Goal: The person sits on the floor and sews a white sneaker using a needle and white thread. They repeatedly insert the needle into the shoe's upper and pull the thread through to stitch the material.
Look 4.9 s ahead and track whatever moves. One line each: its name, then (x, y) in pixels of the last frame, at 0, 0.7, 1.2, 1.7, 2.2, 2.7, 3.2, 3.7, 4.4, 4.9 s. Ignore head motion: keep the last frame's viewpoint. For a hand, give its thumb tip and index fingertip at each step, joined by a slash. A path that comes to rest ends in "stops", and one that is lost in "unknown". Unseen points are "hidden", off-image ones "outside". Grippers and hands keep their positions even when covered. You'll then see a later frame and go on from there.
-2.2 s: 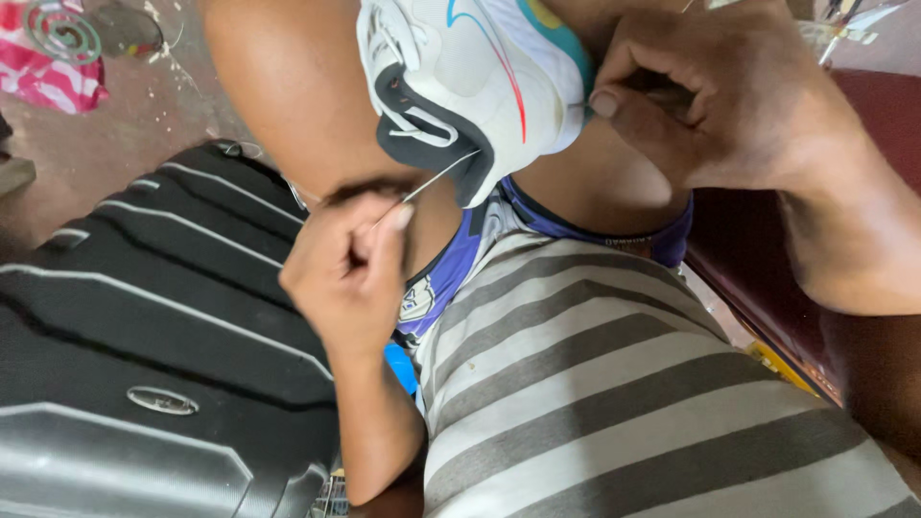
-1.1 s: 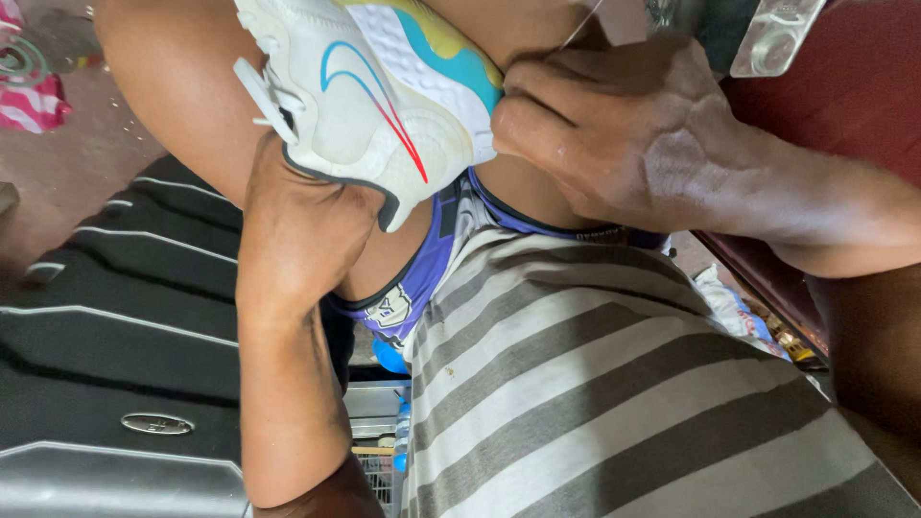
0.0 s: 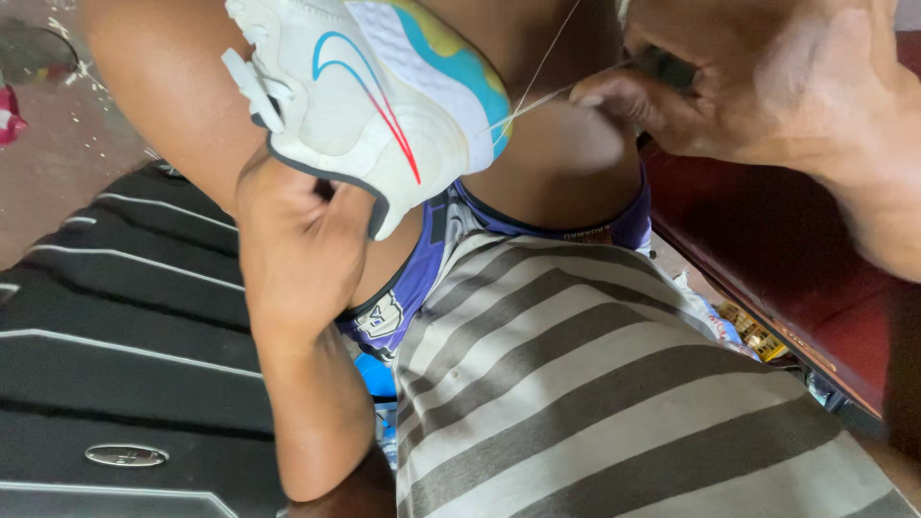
white sneaker: (377, 101) (365, 73) (365, 73) (365, 73) (365, 73) (398, 85) (387, 87) (386, 87) (378, 85) (337, 88)
sewing awl needle with handle: (640, 60) (624, 105) (611, 143) (585, 138) (563, 134) (543, 131) (543, 124) (559, 108) (574, 102) (397, 53)
white thread: (530, 107) (522, 98) (506, 185) (509, 183) (540, 144) (287, 214) (552, 3) (327, 206) (539, 18) (239, 200)
left hand: (365, 163)/(368, 153) (458, 158)/(436, 132) (524, 194)/(485, 76) (542, 196)/(436, 38) (453, 209)/(371, 191) (170, 254)/(182, 322) (377, 164)/(371, 147) (375, 162)/(329, 202) (371, 158)/(384, 144) (385, 163)/(391, 141)
right hand: (591, 109)/(675, 63) (544, 217)/(580, 122) (541, 189)/(554, 153) (654, 100)/(662, 56) (563, 147)/(552, 95) (473, 178)/(495, 79) (498, 179)/(499, 31) (521, 158)/(542, 47) (546, 95)/(550, 117) (348, 63)/(385, 68)

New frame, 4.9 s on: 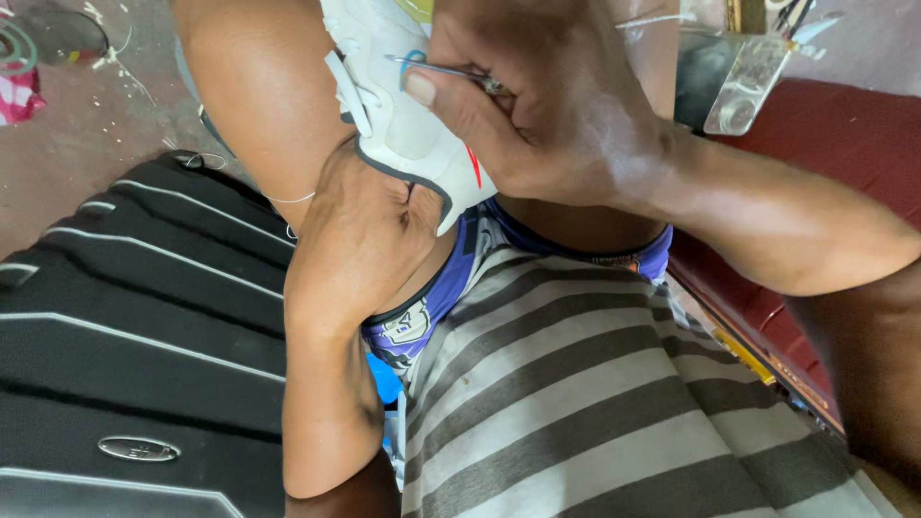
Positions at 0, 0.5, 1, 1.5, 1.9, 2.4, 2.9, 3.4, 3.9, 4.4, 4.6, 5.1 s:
white sneaker: (410, 104) (457, 104) (457, 102) (448, 100) (450, 95) (443, 120) (490, 113) (460, 129) (466, 127) (441, 123) (449, 127) (436, 114)
sewing awl needle with handle: (478, 79) (574, 129) (647, 166) (589, 164) (541, 144) (578, 143) (640, 128) (560, 183) (550, 178) (541, 173) (537, 171) (553, 144)
white thread: (292, 199) (308, 194) (610, 92) (603, 82) (603, 82) (375, 202) (442, 235) (675, 75) (670, 84) (617, 80) (625, 74) (583, 82)
left hand: (436, 176)/(443, 155) (419, 177)/(434, 155) (475, 179)/(446, 164) (471, 181)/(444, 170) (482, 174)/(443, 190) (327, 199)/(337, 215) (401, 261)/(385, 252) (429, 200)/(428, 195) (448, 211)/(463, 171) (430, 198)/(436, 152) (419, 190)/(435, 162) (415, 180)/(432, 164)
right hand: (431, 83)/(464, 91) (555, 58)/(566, 82) (620, 163)/(604, 154) (602, 167)/(570, 146) (598, 175)/(584, 155) (551, 155)/(575, 137) (597, 148)/(626, 119) (564, 202)/(592, 171) (569, 196)/(586, 169) (576, 191)/(580, 174) (539, 181)/(581, 165) (545, 164)/(611, 136)

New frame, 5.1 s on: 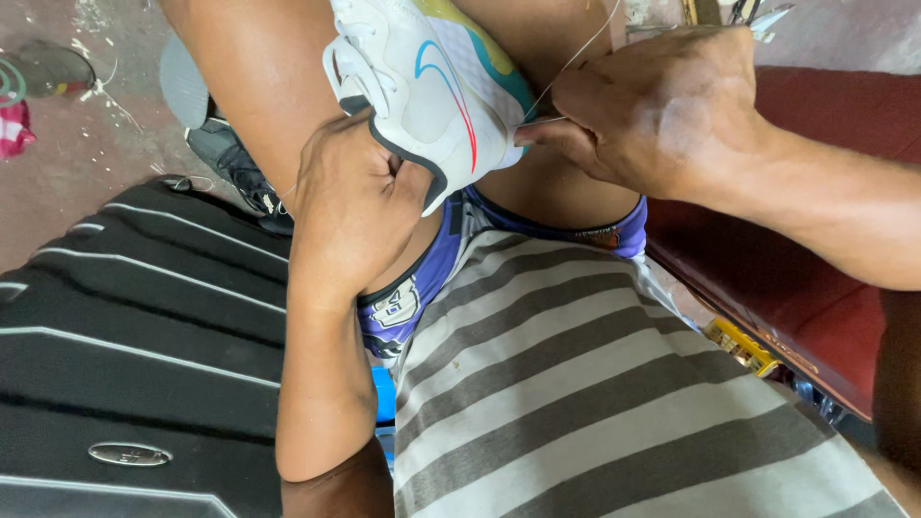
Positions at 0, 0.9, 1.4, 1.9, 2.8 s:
white sneaker: (432, 92) (425, 71) stops
sewing awl needle with handle: (544, 122) (647, 120) (584, 155) (607, 153) (654, 150)
white thread: (568, 60) (543, 104) (549, 161) (593, 56) (558, 172)
left hand: (412, 160)/(428, 145) (563, 151)/(563, 125) (532, 182)/(537, 127) (505, 203)/(546, 156) (590, 198)/(571, 67)
right hand: (537, 141)/(598, 111) (593, 149)/(667, 119) (575, 167)/(597, 140) (596, 216)/(586, 178) (597, 173)/(608, 163)

